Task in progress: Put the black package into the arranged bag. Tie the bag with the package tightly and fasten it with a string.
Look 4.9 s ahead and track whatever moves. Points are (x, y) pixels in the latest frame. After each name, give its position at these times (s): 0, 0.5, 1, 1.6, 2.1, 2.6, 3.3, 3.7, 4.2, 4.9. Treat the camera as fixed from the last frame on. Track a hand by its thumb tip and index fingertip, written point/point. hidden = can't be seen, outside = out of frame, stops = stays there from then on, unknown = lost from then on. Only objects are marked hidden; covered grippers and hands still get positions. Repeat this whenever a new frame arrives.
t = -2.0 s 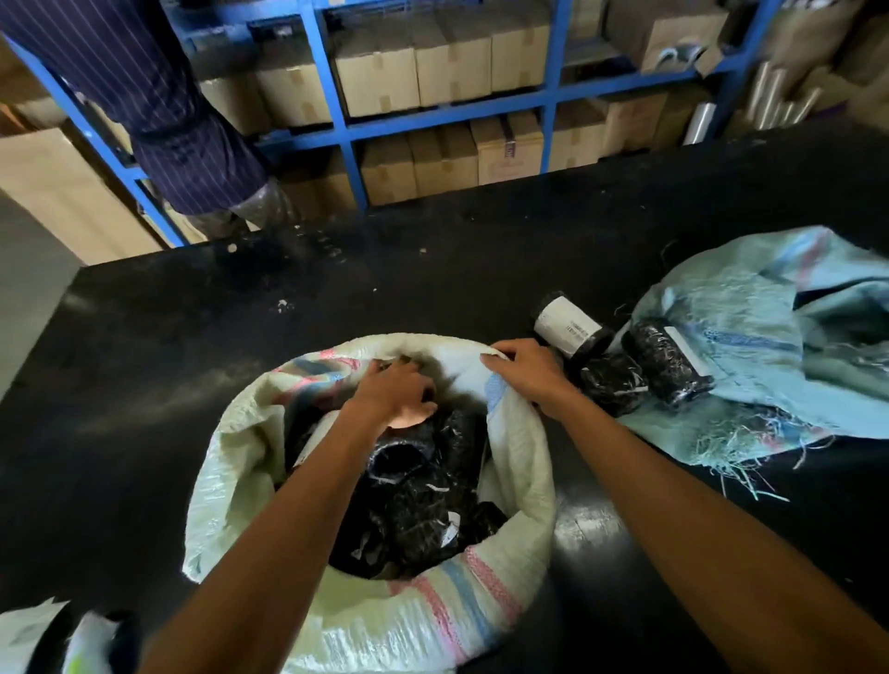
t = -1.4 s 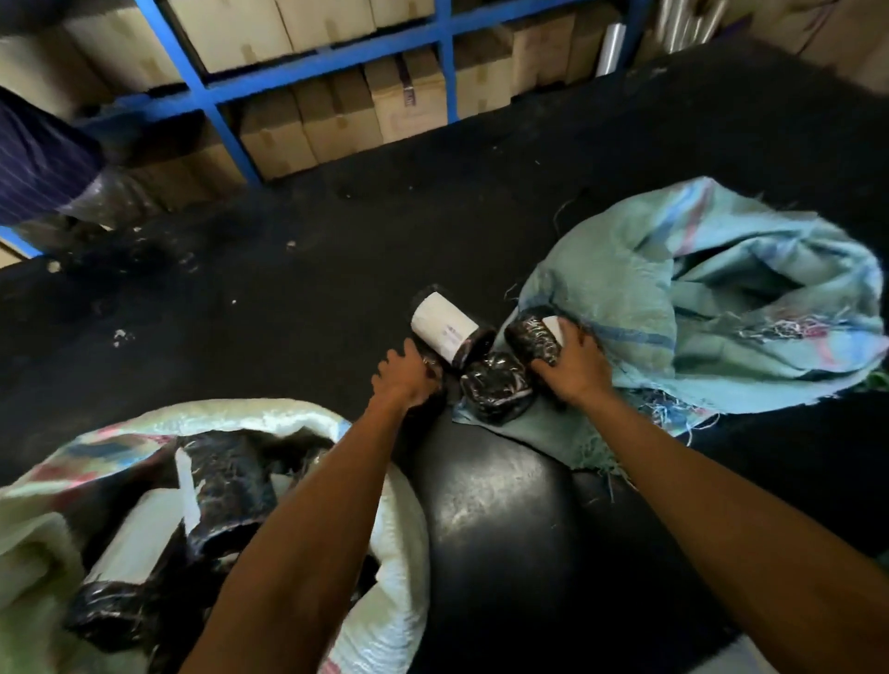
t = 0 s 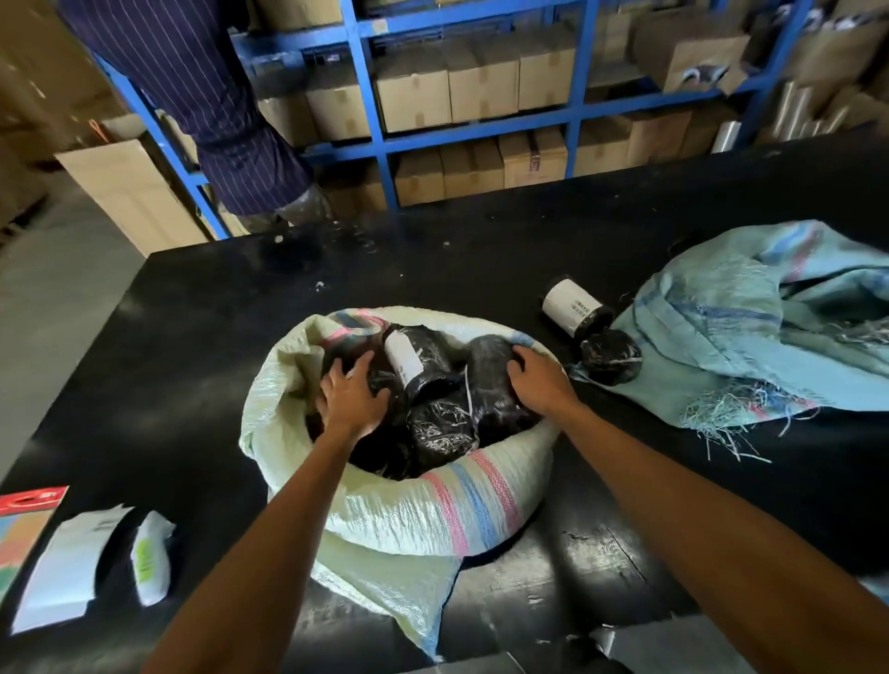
white woven sack with pink and blue stripes: (400, 472) (400, 472) (400, 472) (400, 472) (400, 472) (408, 472) (516, 446) (513, 440) (525, 427) (550, 375)
black plastic-wrapped package: (376, 399) (365, 422) (365, 422) (365, 422) (365, 422) (365, 422) hidden hidden hidden hidden
long black plastic-wrapped package: (495, 386) (517, 396) (517, 396) (517, 396) (517, 396) (517, 396) (517, 396) hidden hidden hidden
black cylindrical package with white label: (575, 308) (575, 308) (574, 308) (542, 284) (370, 379) (403, 375) (496, 354) (509, 351) (509, 351) hidden
round black plastic-wrapped package: (610, 357) (610, 357) (598, 357) (596, 337) (464, 365) (561, 382) (561, 382) (561, 382) (561, 382) hidden
left hand: (386, 389)/(368, 355) (488, 318)/(490, 304) (585, 295)/(543, 273) (546, 238)/(535, 254) (354, 328)/(344, 343) (404, 340)/(386, 328) (495, 319)/(476, 309) (480, 295)/(444, 273) (478, 259)/(459, 254) (522, 251)/(504, 274)
right hand: (510, 360)/(516, 347) (579, 345)/(575, 339) (596, 349)/(628, 342) (589, 322)/(604, 339) (467, 358)/(470, 341) (526, 370)/(550, 386) (595, 290)/(600, 317) (612, 333)/(629, 340) (622, 247)/(628, 245) (583, 266)/(577, 272)

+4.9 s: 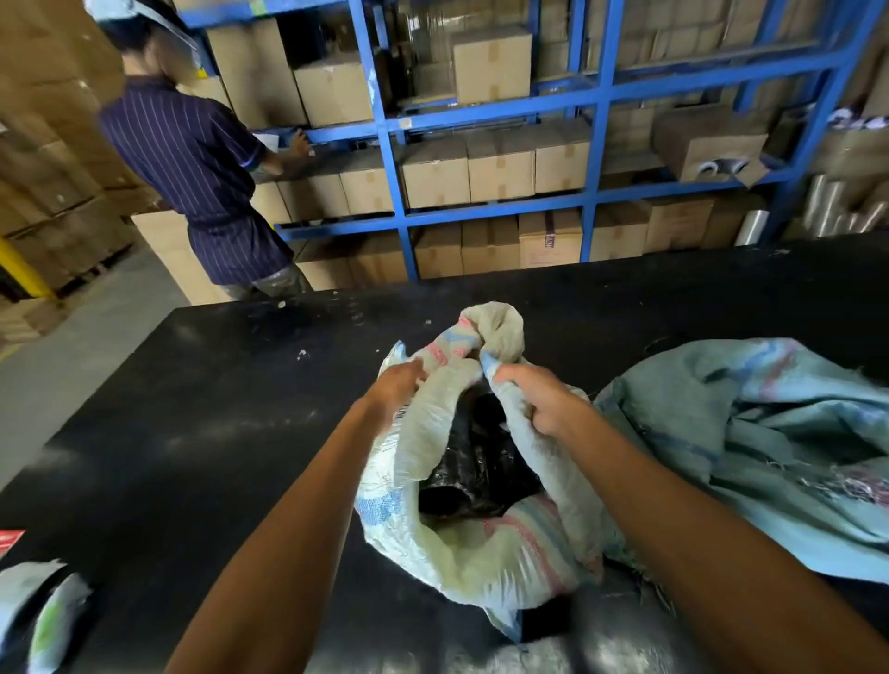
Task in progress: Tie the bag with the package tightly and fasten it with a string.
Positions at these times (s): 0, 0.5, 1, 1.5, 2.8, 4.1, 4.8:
white woven sack with pink and blue stripes: (479, 479) (476, 479) (452, 424) (456, 440) (405, 399) (426, 472) (421, 468)
left hand: (434, 359)/(426, 375) (428, 411)/(396, 399) (341, 249)/(329, 236) (480, 314)/(476, 266) (343, 164)/(326, 161) (403, 290)/(431, 323) (314, 313)/(301, 299)
right hand: (488, 381)/(492, 382) (473, 349)/(480, 362) (523, 259)/(529, 235) (474, 269)/(464, 225) (488, 79)/(451, 136) (435, 337)/(431, 359) (543, 342)/(545, 329)

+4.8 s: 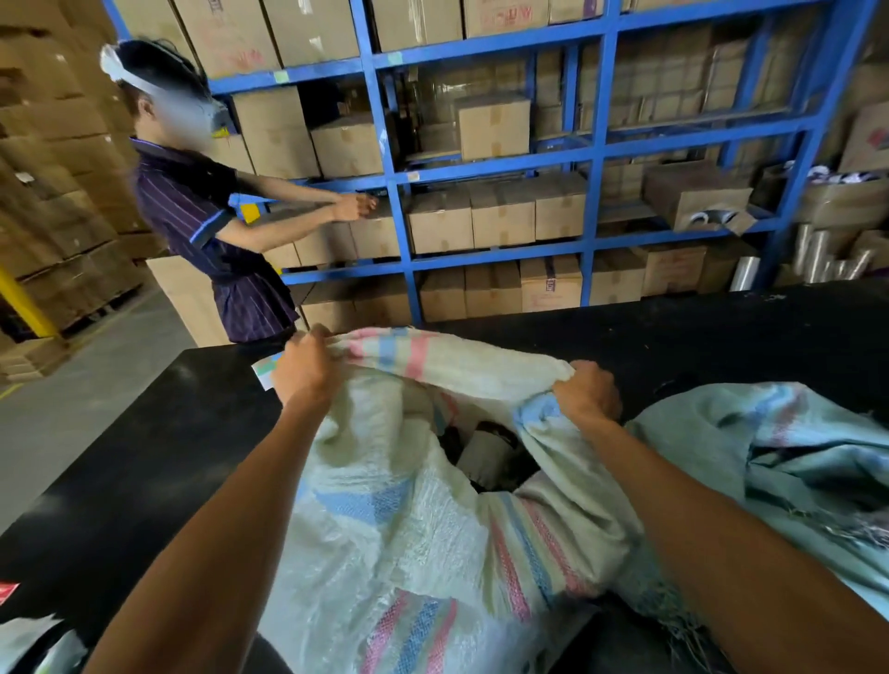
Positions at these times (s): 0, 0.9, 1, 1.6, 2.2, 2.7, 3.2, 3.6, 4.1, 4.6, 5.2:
white woven sack with pink and blue stripes: (438, 514) (435, 498) (434, 501) (432, 464) (441, 437) (442, 451) (446, 448) (441, 449) (436, 479) (434, 464) (437, 465)
left hand: (338, 358)/(325, 344) (314, 309)/(303, 296) (314, 307)/(304, 293) (397, 241)/(387, 231) (480, 272)/(474, 271) (424, 250)/(403, 245) (430, 258)/(422, 236) (428, 351)/(437, 339) (387, 299)/(404, 294) (414, 288)/(427, 265) (420, 319)/(434, 282)
right hand: (560, 386)/(560, 373) (480, 340)/(462, 391) (476, 374)/(472, 404) (465, 205)/(464, 220) (458, 189)/(447, 176) (470, 321)/(454, 331) (474, 250)/(465, 249) (485, 267)/(476, 275) (496, 273)/(510, 279) (451, 278)/(457, 246) (475, 274)/(464, 271)

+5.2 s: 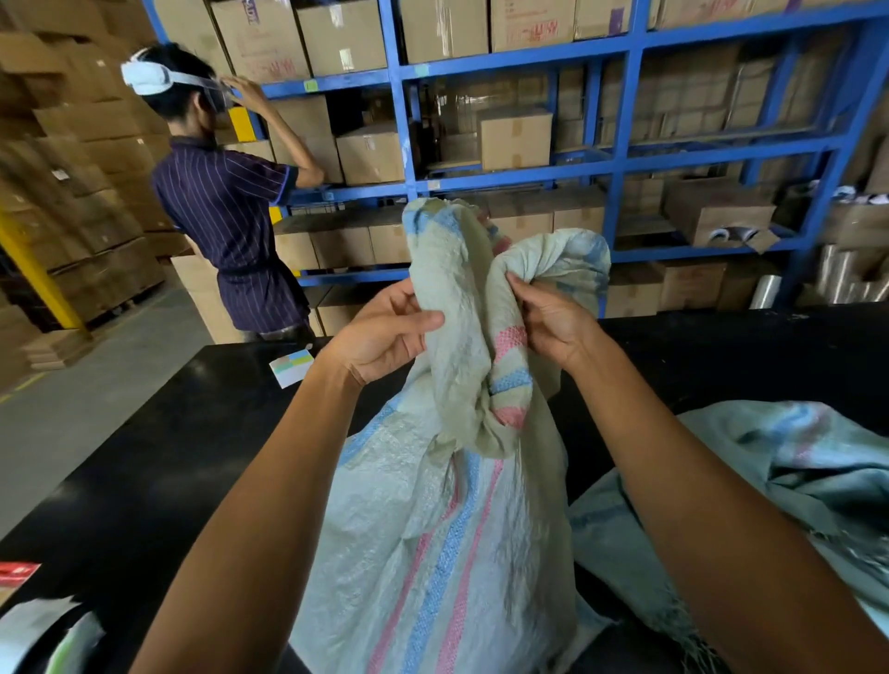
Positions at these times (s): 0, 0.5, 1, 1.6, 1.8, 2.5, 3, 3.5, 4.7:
white woven sack with pink and blue stripes: (458, 466) (440, 492) (448, 446) (453, 496) (450, 492) (474, 455) (478, 478) (464, 499) (450, 540)
left hand: (449, 321)/(462, 286) (343, 334)/(320, 345) (429, 206)/(438, 192) (313, 369)/(311, 364) (308, 345)/(294, 352) (470, 330)/(465, 307) (441, 465)/(435, 446) (469, 310)/(483, 344) (417, 374)/(405, 346)
right hand: (502, 281)/(491, 278) (540, 303)/(560, 318) (448, 200)/(438, 209) (569, 368)/(578, 363) (588, 318)/(612, 331) (520, 219)/(519, 223) (587, 222)/(580, 235) (505, 520)/(462, 512) (490, 478)/(474, 499)

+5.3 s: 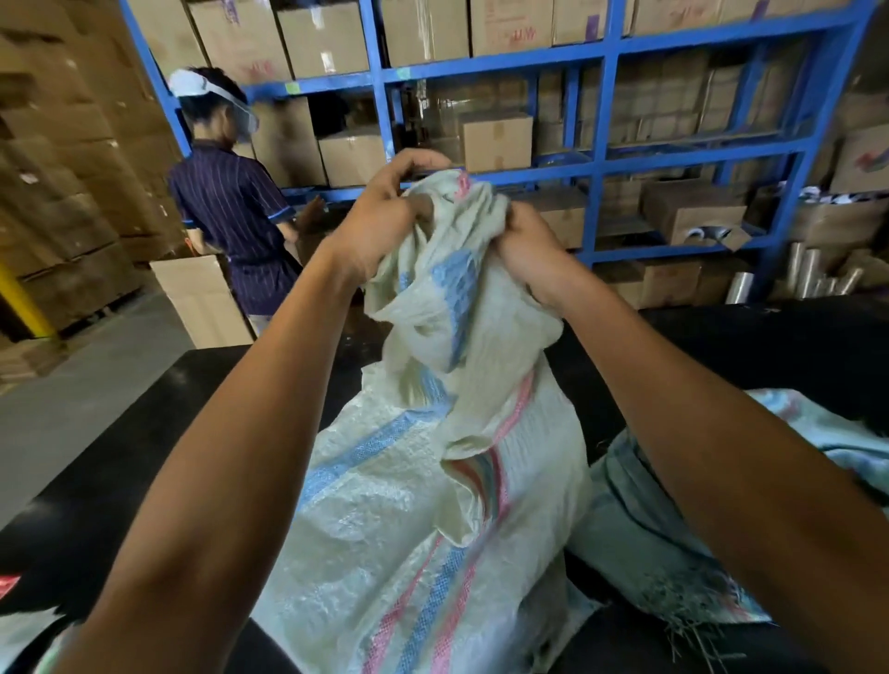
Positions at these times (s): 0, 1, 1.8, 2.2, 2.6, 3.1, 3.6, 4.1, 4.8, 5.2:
white woven sack with pink and blue stripes: (444, 452) (459, 413) (494, 405) (446, 424) (485, 436) (592, 471) (668, 508) (693, 513) (664, 535) (674, 524)
frayed blue-green woven sack: (688, 521) (688, 521) (688, 521) (688, 521) (688, 521) (688, 521) outside (833, 505) (858, 512) (858, 512)
left hand: (436, 208)/(449, 172) (491, 159)/(469, 182) (463, 263)/(464, 248) (453, 326)/(477, 314) (503, 287)/(509, 304) (678, 386)/(656, 365) (717, 439)/(713, 438) (761, 445)/(749, 443) (747, 483)/(727, 479) (745, 471)/(738, 472)
right hand: (477, 220)/(457, 215) (456, 225)/(455, 220) unknown

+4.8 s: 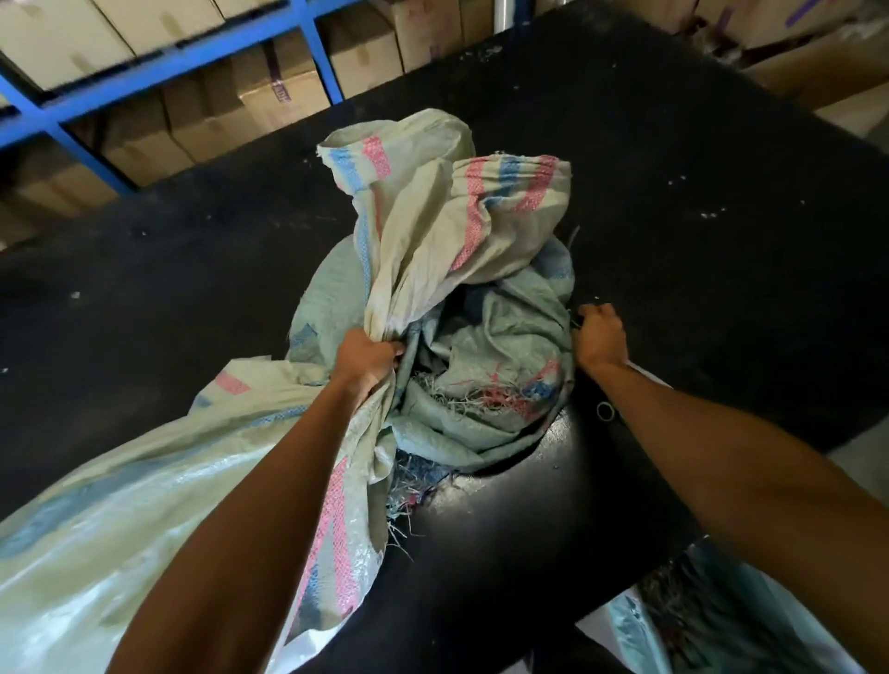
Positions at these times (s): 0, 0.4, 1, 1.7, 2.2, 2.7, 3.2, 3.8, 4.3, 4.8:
white woven sack with pink and blue stripes: (313, 459) (315, 447) (247, 472) (247, 481) (255, 465) (238, 477) (232, 490) (251, 449) (247, 460) (250, 464)
thin plastic string: (643, 374) (581, 257) (294, 340) (350, 369) (124, 312) (166, 322) (131, 337) (168, 348) (160, 361) (177, 368)
left hand: (404, 350)/(392, 347) (394, 341)/(388, 345) (298, 321)/(285, 333) (269, 327)/(272, 355) (207, 308)/(226, 323) (230, 300)/(262, 324) (226, 309)/(260, 354) (204, 317)/(223, 325) (218, 329)/(236, 344) (169, 316)/(187, 334)
right hand: (581, 325)/(583, 315) (569, 273)/(582, 270) (302, 304)/(302, 316) (317, 328)/(314, 319) (274, 380)/(273, 390) (214, 252)/(204, 273) (162, 246)/(153, 271) (269, 336)/(261, 323) (259, 339)/(245, 331) (242, 367)/(240, 374)

